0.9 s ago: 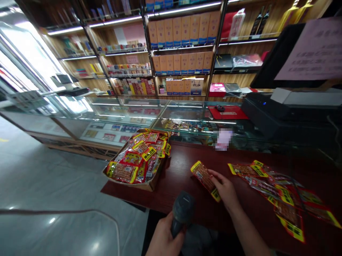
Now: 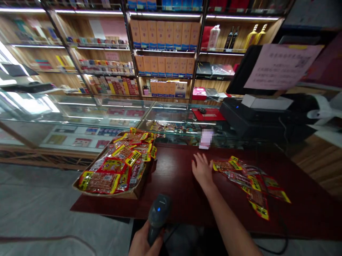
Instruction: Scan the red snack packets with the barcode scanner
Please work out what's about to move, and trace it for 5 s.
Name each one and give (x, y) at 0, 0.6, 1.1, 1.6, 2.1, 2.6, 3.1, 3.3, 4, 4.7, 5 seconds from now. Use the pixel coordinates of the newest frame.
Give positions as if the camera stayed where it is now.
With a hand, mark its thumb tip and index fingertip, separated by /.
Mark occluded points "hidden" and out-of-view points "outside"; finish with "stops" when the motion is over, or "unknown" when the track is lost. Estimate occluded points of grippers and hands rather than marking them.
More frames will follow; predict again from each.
dark handheld barcode scanner: (159, 213) (178, 212) (179, 215) (178, 213) (179, 211) (167, 207) (168, 191) (165, 189) (168, 189) (173, 198) (169, 200)
long red and yellow snack packet: (224, 166) (198, 180) (199, 174) (195, 184) (194, 185) (192, 178) (134, 142) hidden hidden hidden hidden
small clear and red snack packet: (237, 178) (237, 178) (237, 178) (237, 178) (237, 178) (237, 178) (237, 178) (237, 178) (233, 170) (194, 179) (194, 179)
left hand: (162, 230)/(164, 228) (180, 234)/(181, 231) (181, 236)/(183, 235) (179, 234)/(183, 224) (178, 232)/(183, 222) (171, 226)/(171, 216) (172, 205)/(170, 203) (171, 204)/(168, 202) (174, 202)/(171, 200) (181, 215)/(176, 214) (178, 217)/(174, 216)
right hand: (194, 161)/(193, 155) (198, 183)/(194, 172) (207, 178)/(202, 177) (204, 181)/(198, 181) (203, 183)/(197, 184) (200, 176)/(195, 176) (137, 143)/(138, 138) (163, 154)/(159, 151) (231, 177)/(229, 171) (202, 188)/(193, 178) (205, 183)/(204, 171)

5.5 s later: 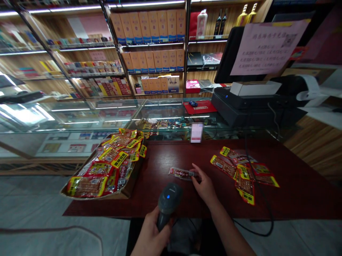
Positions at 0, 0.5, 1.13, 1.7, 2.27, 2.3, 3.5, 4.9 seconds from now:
dark handheld barcode scanner: (169, 200) (172, 205) (171, 204) (174, 202) (177, 201) (178, 201) (156, 192) (176, 196)
long red and yellow snack packet: (223, 166) (223, 166) (223, 166) (223, 166) (223, 166) (223, 166) (223, 166) (200, 172)
left hand: (172, 226)/(172, 223) (173, 231)/(173, 229) (172, 229)/(175, 221) (176, 225)/(176, 221) (177, 224)/(179, 218) (177, 225)/(179, 218) (162, 201)/(161, 201) (185, 212)/(181, 212)
right hand: (194, 177)/(193, 165) (195, 178)/(192, 166) (193, 178)/(191, 167) (194, 178)/(192, 167) (193, 178)/(191, 167) (193, 177)/(191, 167) (196, 159)/(194, 152) (201, 178)/(201, 165)

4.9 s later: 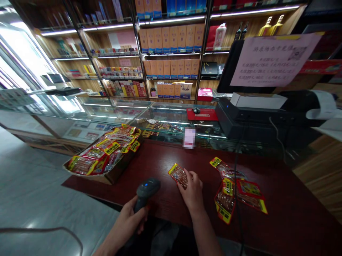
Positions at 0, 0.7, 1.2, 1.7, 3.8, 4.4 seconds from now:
dark handheld barcode scanner: (147, 191) (149, 191) (149, 191) (143, 196) (129, 189) (139, 192)
long red and yellow snack packet: (226, 203) (226, 203) (226, 203) (226, 203) (186, 186) (184, 180)
left hand: (149, 208)/(147, 208) (147, 211)/(147, 208) (144, 210)/(150, 200) (139, 215)/(145, 204) (126, 203)/(126, 205) (137, 211)/(138, 207)
right hand: (182, 183)/(184, 170) (183, 182)/(184, 170) (181, 181)/(183, 170) (182, 180)/(187, 170) (184, 195)/(191, 189) (184, 188)/(188, 177)

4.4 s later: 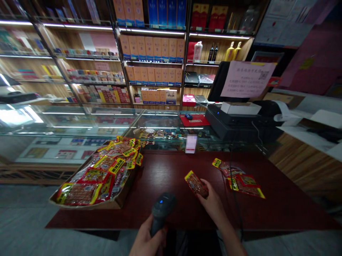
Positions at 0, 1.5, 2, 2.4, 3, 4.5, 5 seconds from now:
dark handheld barcode scanner: (163, 208) (147, 209) (144, 212) (147, 211) (152, 209) (159, 210) (166, 213)
long red and yellow snack packet: (197, 185) (167, 169) (118, 158) hidden hidden hidden hidden
small square red snack packet: hidden hidden hidden hidden (206, 176) (182, 178) (181, 179)
left hand: (168, 229)/(166, 225) (154, 224)/(151, 223) (149, 227)/(146, 232) unknown
right hand: (199, 193)/(200, 181) (173, 173)/(170, 164) (138, 163)/(133, 158) (218, 175)/(229, 171) (205, 179)/(209, 171) (183, 177)/(181, 176) (185, 177)/(183, 175)

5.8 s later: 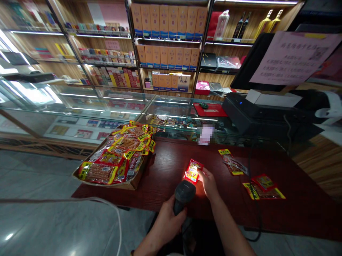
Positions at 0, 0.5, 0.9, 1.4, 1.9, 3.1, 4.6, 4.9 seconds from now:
dark handheld barcode scanner: (184, 194) (176, 191) (169, 189) (170, 189) (169, 189) (176, 197) (172, 195) (160, 189)
small square red snack packet: (193, 171) (193, 170) (172, 148) (131, 138) stops
small clear and red snack packet: (236, 165) (236, 165) (236, 165) (236, 165) hidden (195, 170) (194, 170) (176, 156)
right hand: (197, 168)/(194, 167) (198, 170)/(195, 167) (174, 150)/(173, 147) (154, 142)/(154, 134) (225, 163)/(228, 157) (200, 171)/(198, 164) (192, 173)/(207, 165) (176, 160)/(186, 148)

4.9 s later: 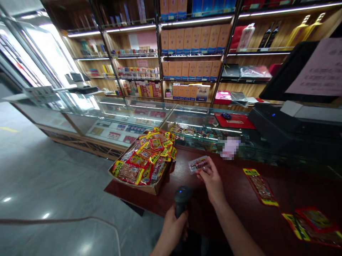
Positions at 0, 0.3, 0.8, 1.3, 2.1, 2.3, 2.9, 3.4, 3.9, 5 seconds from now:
dark handheld barcode scanner: (182, 197) (180, 196) (179, 195) (184, 194) (208, 221) (207, 220) (178, 194) (179, 191) (179, 189) (195, 205)
small clear and red snack packet: (199, 165) (162, 144) (156, 146) stops
long red and yellow snack packet: (261, 186) (261, 186) (261, 186) (258, 183) (221, 186) (219, 187) (188, 155) (161, 138) hidden hidden
small square red snack packet: (315, 218) (315, 218) (315, 218) (315, 218) (315, 218) (315, 218) (315, 218) (315, 218) (312, 211) (221, 187)
left hand: (190, 210)/(186, 210) (188, 205)/(184, 207) (187, 204)/(183, 207) (191, 206)/(186, 206) (199, 246)/(210, 241) (199, 243)/(210, 235) (183, 207)/(181, 205) (182, 203)/(179, 202) (186, 202)/(181, 201) (200, 228)/(196, 217)
right hand: (200, 169)/(210, 158) (164, 146)/(163, 136) (201, 163)/(199, 156) (251, 184)/(253, 183) (222, 186)/(216, 188) (219, 186)/(214, 188) (193, 158)/(188, 152) (160, 140)/(157, 137) (282, 200)/(304, 205) (230, 195)/(219, 179)

